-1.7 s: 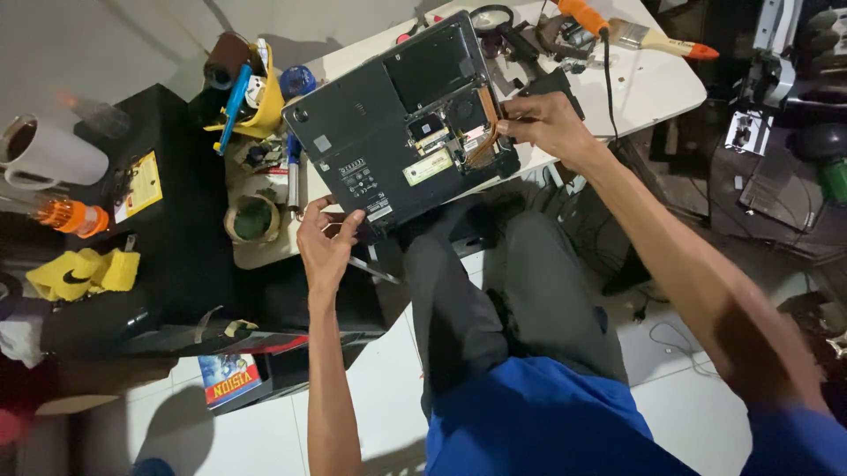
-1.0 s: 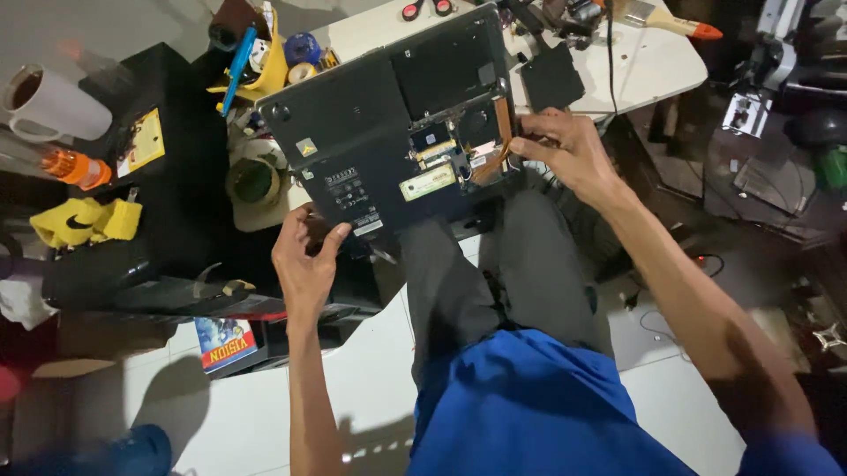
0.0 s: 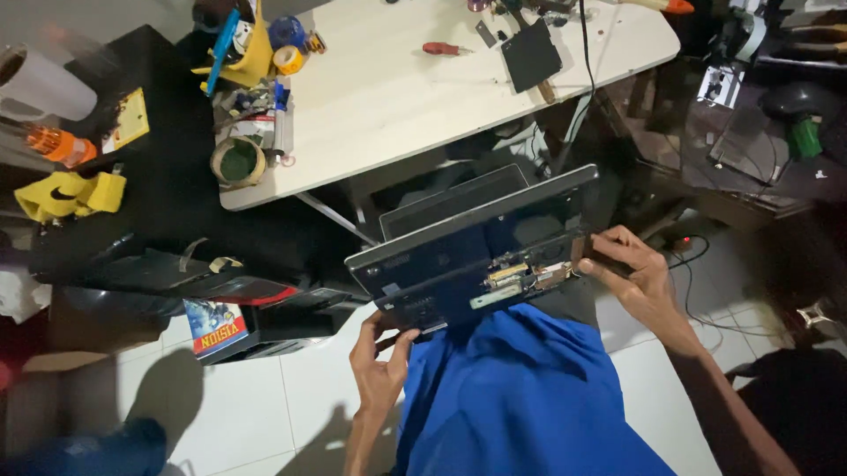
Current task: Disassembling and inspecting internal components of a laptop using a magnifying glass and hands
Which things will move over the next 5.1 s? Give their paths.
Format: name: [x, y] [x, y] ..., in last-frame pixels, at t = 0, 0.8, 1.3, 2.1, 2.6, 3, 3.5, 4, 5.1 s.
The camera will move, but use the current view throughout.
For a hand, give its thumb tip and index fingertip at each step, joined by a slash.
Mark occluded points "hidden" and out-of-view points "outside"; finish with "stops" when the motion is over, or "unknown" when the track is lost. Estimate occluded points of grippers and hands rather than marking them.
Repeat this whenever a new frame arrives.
black laptop with exposed internals: [476, 262] [456, 225] stops
black rectangular cover panel: [531, 57] [531, 57] [531, 57] [531, 57] [531, 57] [521, 56] [499, 78] [491, 170] [489, 187]
left hand: [413, 331]/[393, 313] [417, 278]/[397, 268] [417, 280]/[401, 269] [451, 180]/[448, 173] [449, 182]/[446, 175] [450, 187]/[447, 178] [450, 188]/[445, 176] [446, 195]/[442, 172] [450, 195]/[452, 172]
right hand: [581, 269]/[578, 245] [540, 228]/[540, 218] [537, 231]/[537, 216] [536, 230]/[536, 216] [551, 80]/[567, 65] [536, 62]/[550, 54] [542, 70]/[539, 54] [511, 148]/[502, 138] [513, 159]/[503, 153]

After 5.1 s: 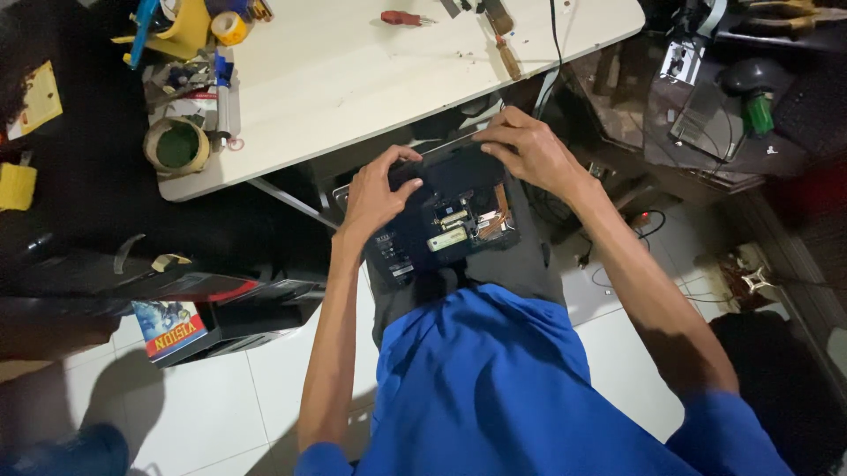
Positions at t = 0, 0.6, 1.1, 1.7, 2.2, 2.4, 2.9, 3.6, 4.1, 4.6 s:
black rectangular cover panel: [461, 172] [462, 172] [461, 170] [461, 173] [465, 181] [466, 183] [462, 170] [458, 197] [463, 176] [465, 183]
right hand: [484, 142]/[474, 136] [482, 147]/[478, 140] [486, 145]/[480, 138] [490, 149]/[486, 125] [497, 162]/[497, 153] [498, 165]/[499, 155] [485, 143]/[481, 138] [483, 169]/[475, 165] [496, 150]/[502, 139] [491, 158]/[500, 146]

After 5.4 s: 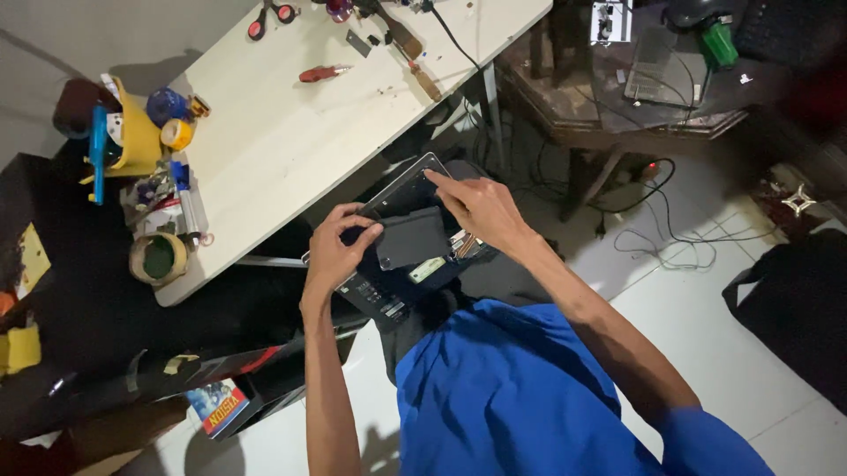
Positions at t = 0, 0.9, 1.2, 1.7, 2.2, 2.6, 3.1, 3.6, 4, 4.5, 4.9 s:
black laptop with exposed internals: [400, 247] [393, 250] [391, 250] [393, 251] [392, 253] [390, 253] [384, 247] [388, 250] [383, 246] stops
black rectangular cover panel: [412, 238] [405, 241] [403, 243] [408, 241] [408, 243] [407, 247] [403, 237] [401, 237] [398, 236] [395, 242] [398, 246]
black magnifying glass: [376, 7] [376, 7] [376, 7] [376, 7] [376, 7] outside [415, 148] [453, 185] [444, 191] [425, 203] [396, 217]
right hand: [444, 192]/[428, 174] [448, 185]/[444, 178] [442, 201]/[441, 203] [416, 156]/[414, 161] outside/[368, 4] [369, 29]/outside [420, 159]/[417, 137] [462, 195]/[463, 173] [454, 199]/[453, 178] [438, 212]/[436, 190] [412, 221]/[405, 201]

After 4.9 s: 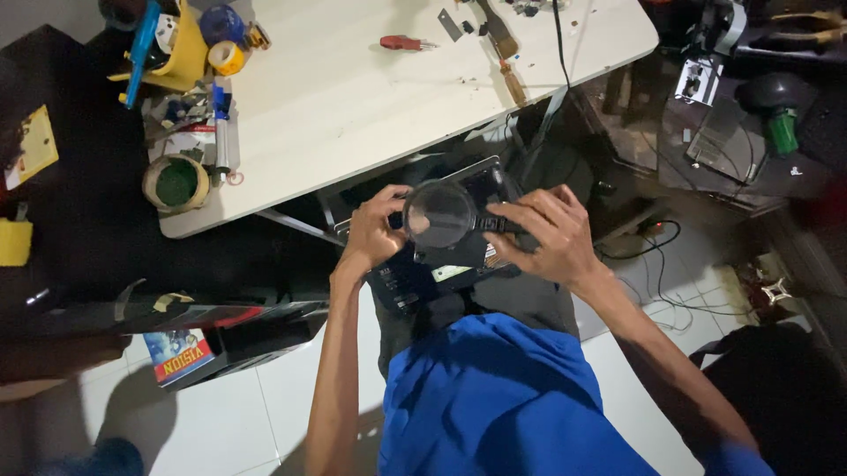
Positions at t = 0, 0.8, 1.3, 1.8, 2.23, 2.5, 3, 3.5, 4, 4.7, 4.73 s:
black rectangular cover panel: [449, 246] [450, 238] [454, 236] [454, 231] [457, 213] [460, 212] [462, 211] [460, 209] [472, 196] [471, 203] [470, 203]
black magnifying glass: [472, 219] [434, 98] stops
left hand: [422, 224]/[421, 218] [429, 218]/[422, 220] [427, 214]/[422, 216] [425, 207]/[421, 209] [422, 202]/[419, 201] [419, 203]/[424, 192] [423, 213]/[427, 202] [421, 214]/[425, 202] [416, 214]/[420, 198] stops
right hand: [490, 229]/[491, 207] [442, 108]/[449, 90] [446, 116]/[451, 96] [463, 205]/[454, 197] [460, 198]/[453, 189] [469, 192]/[461, 187] [468, 193]/[464, 190] [467, 191]/[464, 188] [482, 173]/[475, 167] [477, 180]/[476, 176] [475, 181]/[474, 178]

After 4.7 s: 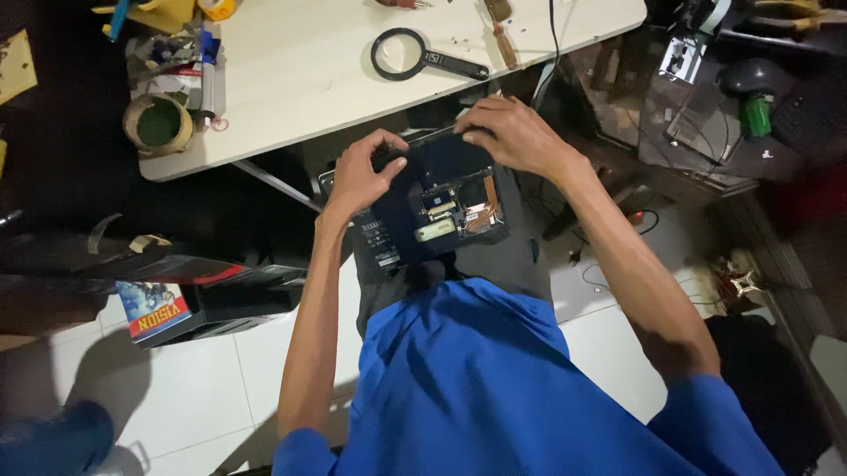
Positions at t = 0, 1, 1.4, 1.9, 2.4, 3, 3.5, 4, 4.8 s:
black rectangular cover panel: [454, 157] [449, 163] [449, 161] [449, 165] [424, 152] [422, 162] [433, 145] [504, 131] [453, 154]
left hand: [403, 161]/[406, 146] [411, 159]/[412, 150] [412, 162]/[412, 155] [417, 169]/[412, 161] [413, 160]/[403, 163] [409, 158]/[400, 169] [400, 147]/[400, 153] [394, 158]/[404, 138] [411, 156]/[407, 162]
right hand: [461, 135]/[459, 132] [450, 144]/[446, 142] [457, 150]/[447, 136] [460, 156]/[455, 138] [434, 168]/[454, 153] [453, 132]/[439, 127] [459, 150]/[461, 130] [526, 150]/[539, 140] [476, 178]/[484, 165]

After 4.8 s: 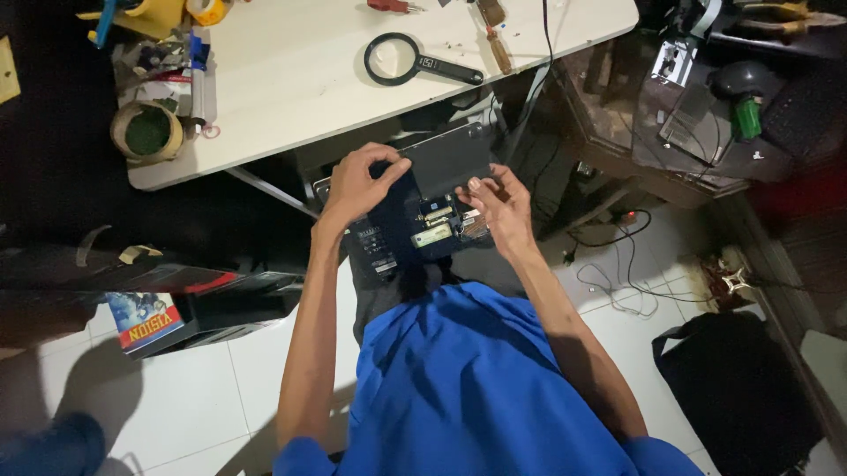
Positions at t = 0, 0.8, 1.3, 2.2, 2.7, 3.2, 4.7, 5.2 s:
black rectangular cover panel: [450, 159] [433, 162] [423, 149] stops
black magnifying glass: [417, 62] [417, 62] [418, 61] [459, 207] [456, 212] [494, 204] [511, 198] [519, 204]
left hand: [409, 161]/[404, 167] [395, 153]/[390, 166] [385, 143]/[378, 164] [381, 139]/[385, 156] stops
right hand: [474, 182]/[481, 169] [485, 185]/[486, 171] [431, 74]/[435, 53] [471, 216]/[471, 196] [470, 218]/[467, 199] [508, 209]/[507, 190] [524, 206]/[528, 187] [533, 209]/[536, 190]

